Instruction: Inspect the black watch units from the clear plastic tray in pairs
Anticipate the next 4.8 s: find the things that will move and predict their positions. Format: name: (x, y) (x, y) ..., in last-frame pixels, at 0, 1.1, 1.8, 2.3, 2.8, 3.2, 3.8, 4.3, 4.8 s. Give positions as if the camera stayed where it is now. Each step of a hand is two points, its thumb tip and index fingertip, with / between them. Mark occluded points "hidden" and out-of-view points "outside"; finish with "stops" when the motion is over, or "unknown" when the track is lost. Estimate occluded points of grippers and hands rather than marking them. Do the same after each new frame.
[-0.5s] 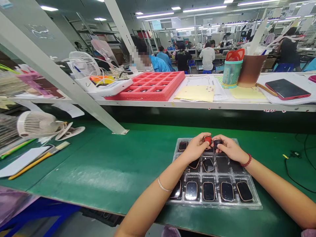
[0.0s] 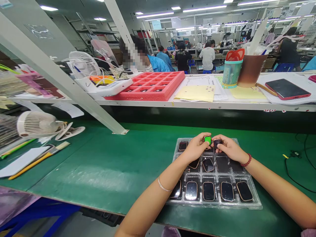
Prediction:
left hand: (210, 143)/(212, 135) (206, 143)/(207, 131) (208, 139)/(209, 129) (212, 140)/(211, 132) (212, 140)/(210, 133) (212, 141)/(210, 134) (212, 141)/(210, 134) (207, 144)/(209, 131) (209, 145)/(211, 134)
right hand: (217, 146)/(211, 140) (218, 147)/(212, 139) (218, 146)/(213, 139) (219, 140)/(213, 130) (218, 141)/(213, 134) (217, 142)/(213, 135) (217, 143)/(213, 136) (218, 143)/(213, 134) (218, 146)/(212, 138)

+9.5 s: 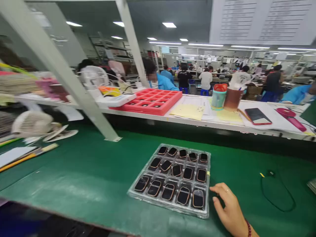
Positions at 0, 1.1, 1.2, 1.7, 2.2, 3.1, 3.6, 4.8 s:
black smartwatch unit with rose-gold rim: (142, 184) (142, 184) (142, 184) (141, 186) (137, 188) (164, 160) stops
black smartwatch unit with rose-gold rim: (155, 188) (155, 188) (155, 188) (156, 186) (166, 174) (180, 159) (177, 161) (180, 162)
right hand: (216, 198)/(210, 192) (182, 186)/(178, 181) (159, 194)/(155, 190) (153, 193)/(154, 190) (159, 178)/(160, 176) (174, 162)/(174, 155) (174, 162)/(173, 154) (175, 158)/(173, 158)

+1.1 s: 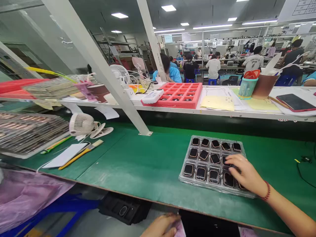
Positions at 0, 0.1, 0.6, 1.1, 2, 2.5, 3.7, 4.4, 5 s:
black smartwatch unit with rose-gold rim: (189, 170) (189, 170) (189, 169) (189, 170) (204, 148) (206, 149) stops
black smartwatch unit with rose-gold rim: (201, 172) (201, 172) (203, 169) (210, 159) (218, 147) (216, 148) (219, 149) stops
left hand: (178, 229)/(186, 217) outside (189, 171)/(191, 167) (188, 176)/(189, 172) (208, 151)/(208, 143) (206, 147)/(207, 139) (206, 145)/(208, 145) (208, 150)/(209, 146) (208, 150)/(209, 146)
right hand: (231, 168)/(225, 165) (213, 174)/(207, 172) (205, 174)/(206, 172) (208, 162)/(209, 160) (216, 149)/(213, 143) (218, 148)/(213, 142) (218, 145)/(214, 146) (216, 149)/(213, 147) (216, 150)/(213, 148)

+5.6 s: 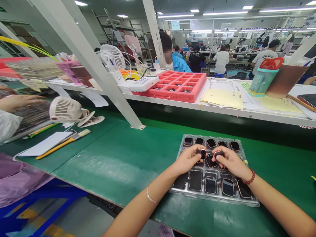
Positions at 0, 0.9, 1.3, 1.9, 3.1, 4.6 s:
right hand: (215, 156)/(212, 153) (216, 159)/(209, 154) (217, 154)/(211, 154) (216, 157)/(211, 153) (216, 159)/(211, 151) (218, 164)/(209, 152)

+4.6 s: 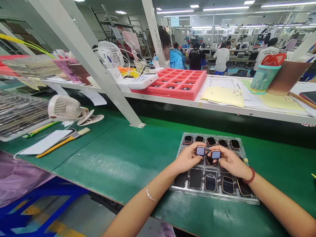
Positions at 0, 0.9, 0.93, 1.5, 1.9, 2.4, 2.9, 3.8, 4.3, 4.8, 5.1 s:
left hand: (203, 159)/(207, 146) (204, 159)/(207, 148) (204, 159)/(207, 148) (206, 158)/(207, 150) (207, 155)/(207, 153) (204, 150)/(206, 151) (204, 152)/(207, 146) (204, 156)/(206, 144) (204, 153)/(205, 145) stops
right hand: (218, 162)/(209, 150) (217, 161)/(210, 152) (217, 161)/(210, 152) (216, 160)/(209, 153) (216, 158)/(209, 154) (215, 158)/(211, 159) (215, 158)/(211, 157) (216, 161)/(211, 154) (216, 159)/(214, 158) (218, 158)/(212, 150) (217, 161)/(211, 151)

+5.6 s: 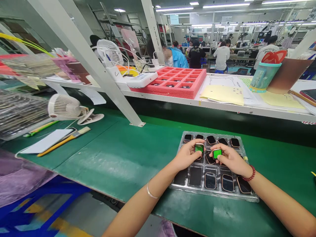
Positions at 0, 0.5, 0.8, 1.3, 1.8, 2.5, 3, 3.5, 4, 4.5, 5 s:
black smartwatch unit with rose-gold rim: (199, 149) (198, 148) (198, 148) (197, 142) (194, 139) (201, 148) (201, 150) stops
black smartwatch unit with rose-gold rim: (217, 153) (217, 154) (216, 154) (218, 146) (224, 140) (218, 149) (219, 153) (218, 154) stops
left hand: (204, 152)/(205, 143) (203, 152)/(205, 142) (203, 154)/(205, 141) (203, 152)/(200, 134) (188, 132)/(200, 140) (205, 156)/(206, 142) (204, 153)/(207, 144) (204, 153)/(207, 144) (204, 154)/(207, 145) (204, 154)/(207, 145) (203, 151)/(205, 145)
right hand: (216, 158)/(211, 151) (217, 158)/(211, 151) (217, 160)/(211, 151) (218, 156)/(215, 137) (229, 136)/(215, 143) (217, 156)/(213, 144) (216, 157)/(213, 150) stops

